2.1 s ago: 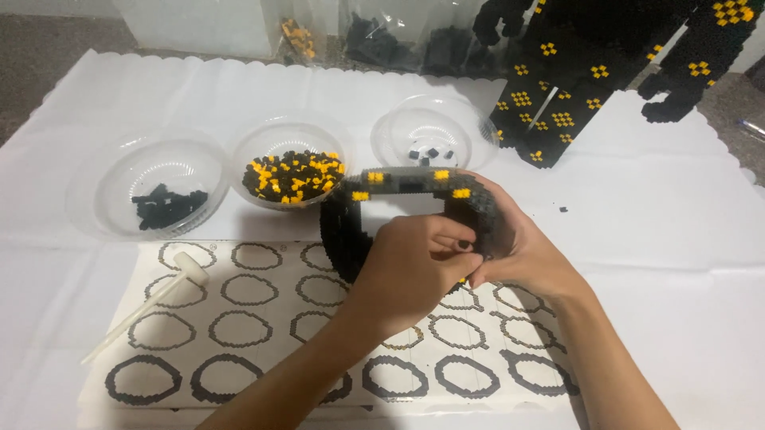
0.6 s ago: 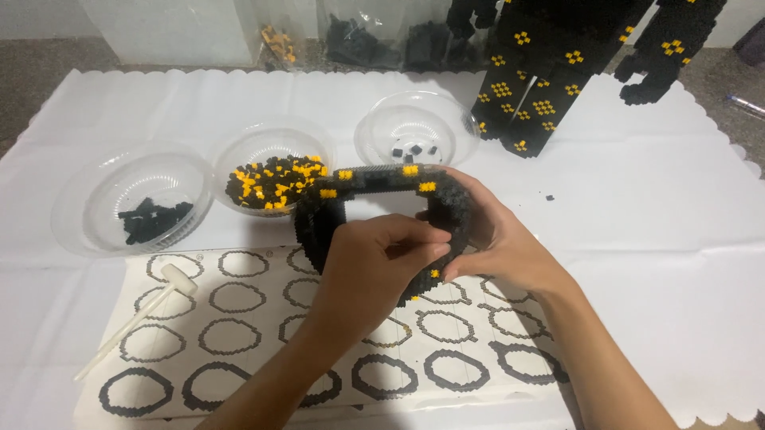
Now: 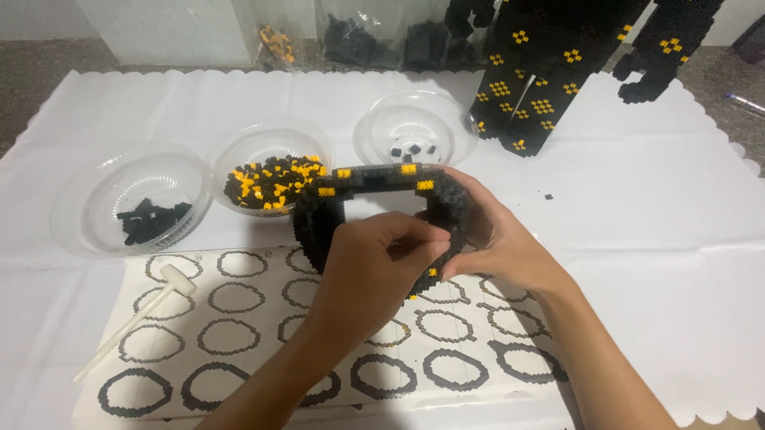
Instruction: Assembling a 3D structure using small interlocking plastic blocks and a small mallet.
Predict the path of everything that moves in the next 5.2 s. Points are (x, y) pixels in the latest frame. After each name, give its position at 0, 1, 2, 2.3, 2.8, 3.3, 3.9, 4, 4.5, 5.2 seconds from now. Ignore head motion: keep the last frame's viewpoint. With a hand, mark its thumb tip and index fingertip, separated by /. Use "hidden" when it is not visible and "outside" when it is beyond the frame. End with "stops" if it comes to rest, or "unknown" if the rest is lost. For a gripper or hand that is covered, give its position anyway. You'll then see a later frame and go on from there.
left hand: (441, 247)/(442, 231) (445, 237)/(447, 228) (445, 237)/(447, 231) (442, 235)/(445, 231) (440, 240)/(441, 223) (440, 239)/(441, 216) (440, 240)/(441, 219) (437, 239)/(439, 220) (445, 237)/(444, 214) (312, 202)/(304, 182)
right hand: (434, 290)/(432, 169) (433, 288)/(435, 169) (437, 284)/(436, 168) (434, 284)/(438, 167) (432, 282)/(437, 167) (426, 284)/(432, 169) (432, 279)/(436, 165) (433, 280)/(436, 164) (431, 280)/(436, 169) (425, 257)/(430, 166)

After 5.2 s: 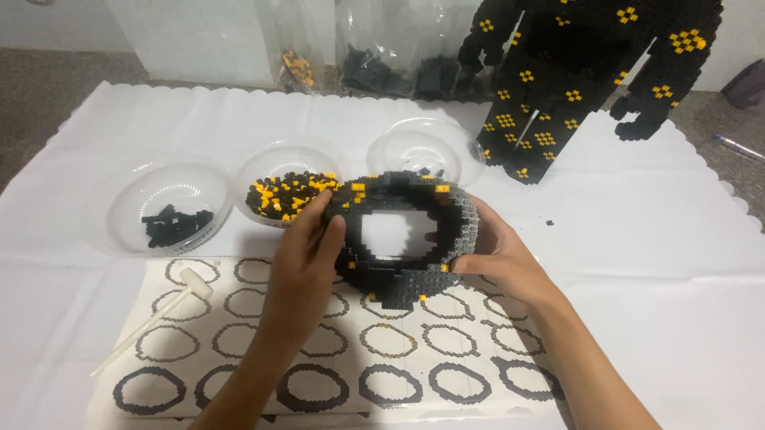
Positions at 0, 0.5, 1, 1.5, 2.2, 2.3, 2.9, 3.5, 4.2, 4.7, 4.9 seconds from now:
hollow black and yellow block structure: (400, 239) (402, 260) (401, 276) (403, 274) (408, 287) (408, 287) (365, 244) (393, 222) (403, 230) (410, 260) (412, 264)
left hand: (341, 214)/(329, 197) (348, 248)/(336, 195) (330, 241)/(343, 216) (330, 217)/(370, 209) (342, 216)/(383, 216) (346, 219)/(377, 222) (285, 196)/(327, 207) (356, 274)/(352, 196) (391, 308)/(338, 191) (348, 281)/(355, 199) (355, 281)/(361, 202)
right hand: (438, 271)/(442, 188) (473, 255)/(446, 224) (469, 282)/(427, 248) (464, 199)/(428, 199) (496, 193)/(435, 227) (501, 194)/(432, 226) (450, 238)/(437, 200) (475, 203)/(447, 204) (496, 222)/(447, 193) (469, 225)/(436, 209) (473, 226)/(445, 214)

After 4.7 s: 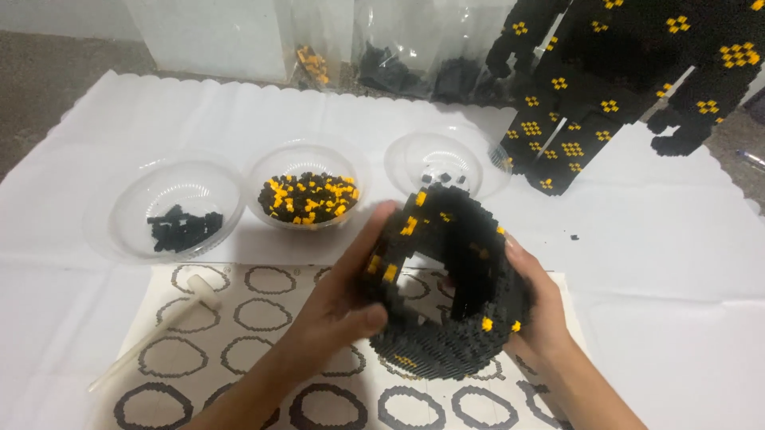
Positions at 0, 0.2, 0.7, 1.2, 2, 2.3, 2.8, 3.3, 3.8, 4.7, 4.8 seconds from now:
hollow black and yellow block structure: (443, 282) (444, 284) (432, 251) (403, 214) (407, 218) (394, 214) (422, 251) (430, 258) (440, 278) (430, 277) (429, 276)
left hand: (387, 311)/(391, 215) (391, 307)/(393, 216) (395, 311)/(374, 196) (346, 237)/(325, 167) (342, 236)/(312, 163) (312, 212)/(329, 161) (347, 238)/(355, 185) (365, 244)/(368, 189) (371, 275)/(380, 224) (173, 226)/(196, 220) (157, 224)/(195, 215)
right hand: (504, 244)/(465, 223) (507, 244)/(473, 228) (524, 237)/(492, 203) (505, 252)/(480, 195) (505, 251)/(479, 197) (520, 236)/(484, 193) (508, 264)/(477, 205) (501, 252)/(477, 208) (492, 247)/(473, 214) (492, 239)/(467, 232) (492, 239)/(467, 231)

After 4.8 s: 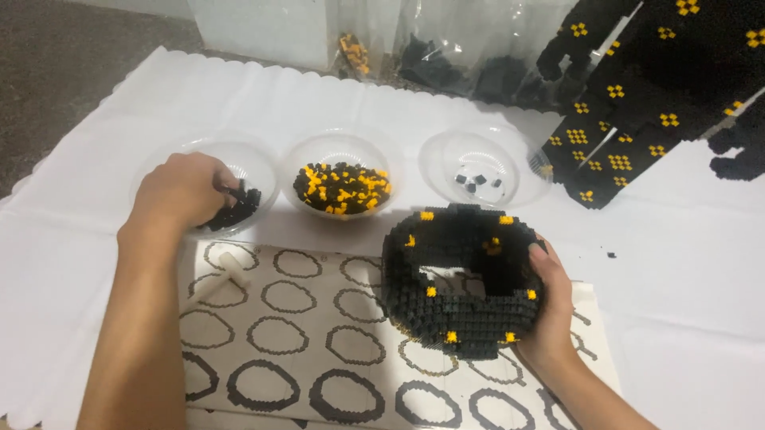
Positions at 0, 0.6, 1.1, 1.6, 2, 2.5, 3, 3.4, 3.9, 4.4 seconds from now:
hollow black and yellow block structure: (463, 279) (462, 279) (457, 282) (459, 282) (468, 277) (482, 280) stops
small oblong black block: hidden hidden (322, 148) (341, 160) (343, 160) (350, 163) hidden hidden hidden hidden
left hand: (201, 199)/(236, 193) (243, 141)/(246, 151) (323, 153)/(332, 111) (343, 169)/(351, 141) (343, 171)/(344, 157) (349, 174)/(352, 160) (197, 161)/(212, 149) (337, 201)/(349, 172) (326, 172)/(350, 170) (490, 186)/(519, 179)
right hand: (535, 250)/(507, 238) (537, 245)/(509, 233) (493, 307)/(491, 265) (480, 313)/(483, 306) (484, 304)/(488, 299) (512, 296)/(514, 290) (528, 268)/(519, 276) (531, 267)/(520, 275) (534, 270)/(525, 276) (546, 269)/(532, 285)

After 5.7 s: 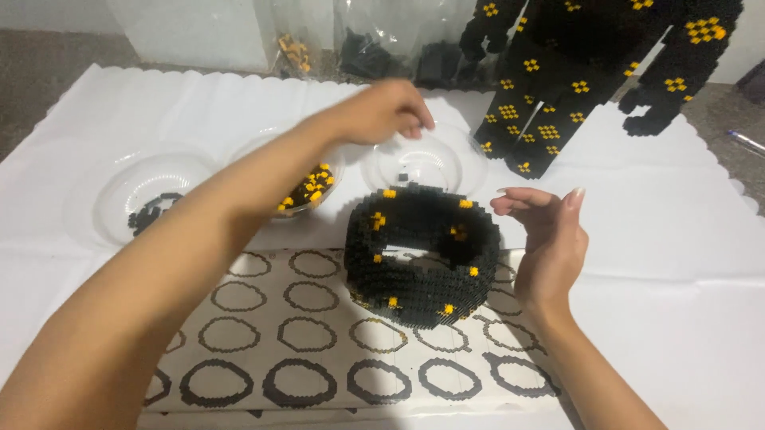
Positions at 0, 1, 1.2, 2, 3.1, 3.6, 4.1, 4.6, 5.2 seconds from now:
hollow black and yellow block structure: (422, 256) (422, 256) (422, 256) (422, 256) (406, 255) (405, 259) (406, 252) (417, 253) (415, 265)
tiny square black block: hidden hidden hidden hidden hidden hidden hidden (414, 272) (428, 280)
left hand: (418, 122)/(431, 131) (398, 212)/(423, 214) (402, 224)/(425, 228) (372, 223)/(414, 234) (398, 230)/(404, 230) (395, 244)/(394, 252) (401, 248)/(422, 262) (392, 262)/(424, 281) (420, 277)/(435, 292)
right hand: (579, 192)/(508, 196) (524, 209)/(492, 233) (515, 218)/(485, 242) (514, 218)/(485, 246) (482, 283)/(477, 251) (484, 287)/(472, 247) (523, 184)/(501, 189) (494, 195)/(448, 200) (496, 219)/(455, 215)

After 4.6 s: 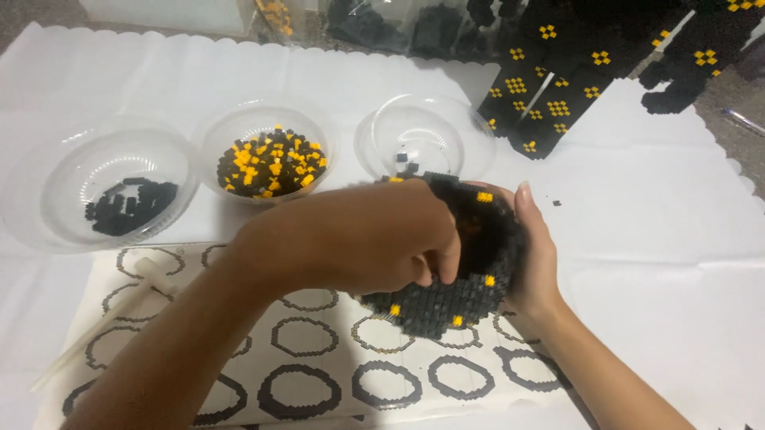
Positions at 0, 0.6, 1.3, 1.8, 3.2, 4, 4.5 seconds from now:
hollow black and yellow block structure: (438, 256) (445, 276) (435, 279) (432, 272) (442, 283) (439, 281) (434, 281)
tiny square black block: (435, 278) (456, 290) hidden hidden hidden hidden hidden
left hand: (410, 268)/(446, 288) (448, 287)/(463, 303) (421, 217)/(426, 215) (400, 220)/(414, 224) (463, 238)/(483, 251) (432, 233)/(446, 246) (442, 245)/(456, 252)
right hand: (521, 185)/(463, 189) (532, 217)/(478, 209) (543, 222)/(476, 213) (541, 207)/(480, 203) (556, 214)/(484, 213) (549, 210)/(476, 209) (549, 210)/(477, 209)

